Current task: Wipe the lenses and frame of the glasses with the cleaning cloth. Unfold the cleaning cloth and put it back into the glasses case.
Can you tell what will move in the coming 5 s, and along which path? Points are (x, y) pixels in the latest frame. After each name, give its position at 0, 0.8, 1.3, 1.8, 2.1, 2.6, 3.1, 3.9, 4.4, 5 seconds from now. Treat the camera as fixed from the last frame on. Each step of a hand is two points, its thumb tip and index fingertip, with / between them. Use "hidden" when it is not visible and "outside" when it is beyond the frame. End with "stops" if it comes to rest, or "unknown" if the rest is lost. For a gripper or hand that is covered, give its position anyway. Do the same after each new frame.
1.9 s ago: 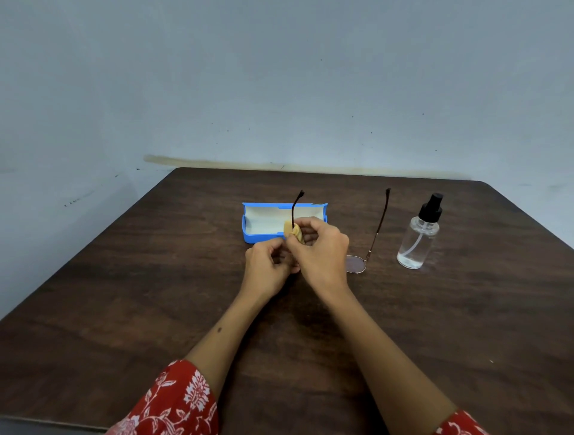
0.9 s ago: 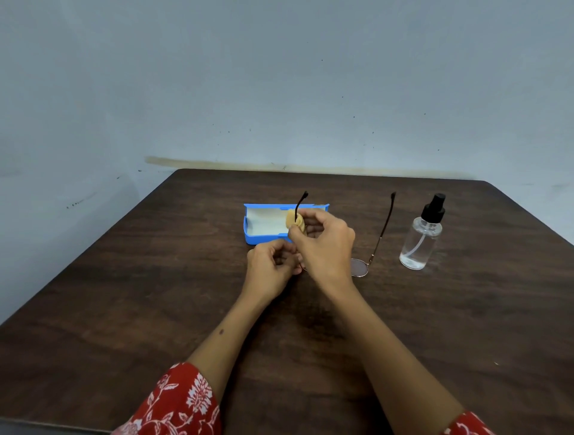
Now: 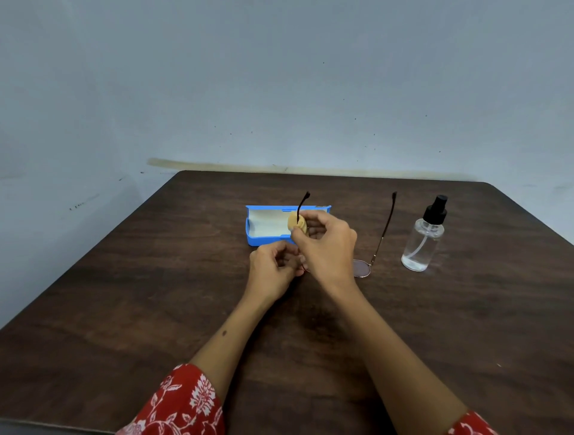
metal-framed glasses: (354, 265) (354, 268) (336, 265) (386, 284) (401, 291) (391, 298) stops
yellow cleaning cloth: (297, 222) (297, 213) (350, 208) (407, 271) (425, 275) (404, 304) (348, 300) (314, 307) (288, 298) (233, 290)
left hand: (294, 259)/(300, 254) (296, 259)/(301, 257) (304, 257)/(304, 254) (341, 267)/(339, 261) (352, 275)/(350, 267) (341, 270)/(336, 265) (342, 309)/(338, 296) (313, 304)/(311, 280) (292, 291)/(277, 304) (212, 294)/(215, 263)
right hand: (294, 226)/(295, 213) (293, 213)/(297, 205) (346, 214)/(356, 198) (402, 279)/(404, 264) (418, 281)/(420, 267) (401, 308)/(403, 290) (354, 289)/(345, 275) (320, 293)/(306, 282) (308, 259)/(303, 272) (267, 278)/(264, 276)

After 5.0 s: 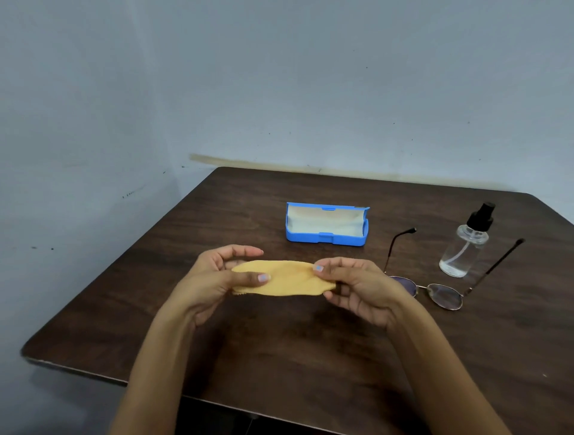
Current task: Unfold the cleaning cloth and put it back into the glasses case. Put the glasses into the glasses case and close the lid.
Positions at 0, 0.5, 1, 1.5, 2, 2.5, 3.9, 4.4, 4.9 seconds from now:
metal-framed glasses: (422, 288) (422, 288) (422, 288) (422, 288) (422, 288) (422, 288) (451, 292) (448, 290) (446, 290)
yellow cleaning cloth: (283, 278) (283, 259) (320, 225) (325, 226) (323, 230) (319, 231) (333, 230) stops
left hand: (267, 280)/(266, 253) (256, 252)/(256, 241) (297, 217)/(285, 215) (304, 218)/(297, 219) (298, 226)/(296, 224) (293, 225)/(290, 222) (390, 270)/(392, 266) (403, 274)/(407, 268) (387, 276)/(396, 269)
right hand: (313, 270)/(310, 268) (305, 260)/(310, 253) (357, 213)/(360, 216) (356, 219)/(357, 220) (354, 225)/(358, 225) (352, 230)/(364, 214) (473, 289)/(462, 282) (473, 289)/(460, 283) (459, 286)/(443, 277)

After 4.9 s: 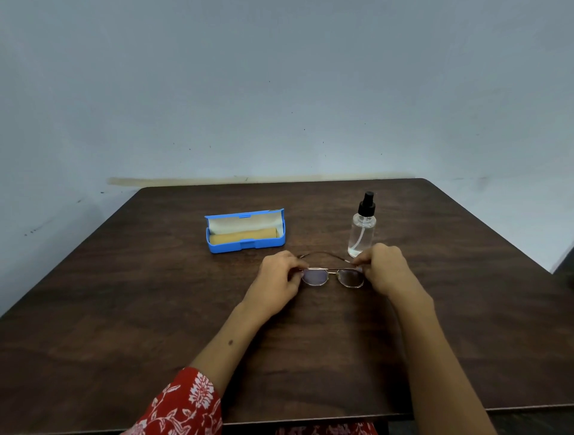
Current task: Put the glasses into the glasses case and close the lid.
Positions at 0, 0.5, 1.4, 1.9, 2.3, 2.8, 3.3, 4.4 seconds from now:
metal-framed glasses: (333, 272) (313, 263) (231, 225) (235, 225) (237, 230) (237, 230) hidden hidden
blue glasses case: (246, 231) (246, 231) (246, 231) (246, 231) (246, 231) (257, 237) (276, 250) (280, 250)
left hand: (300, 269)/(308, 261) (280, 260)/(280, 251) (209, 235)/(208, 230) (213, 232)/(216, 229) (205, 236)/(210, 226) (216, 209)/(221, 215) (259, 245)/(239, 235) (261, 243)/(238, 225)
right hand: (362, 266)/(350, 261) (352, 268)/(341, 263) (273, 229)/(274, 224) (277, 229)/(279, 223) (283, 224)/(285, 221) (282, 207)/(292, 211) (293, 243)/(313, 226) (341, 232)/(362, 222)

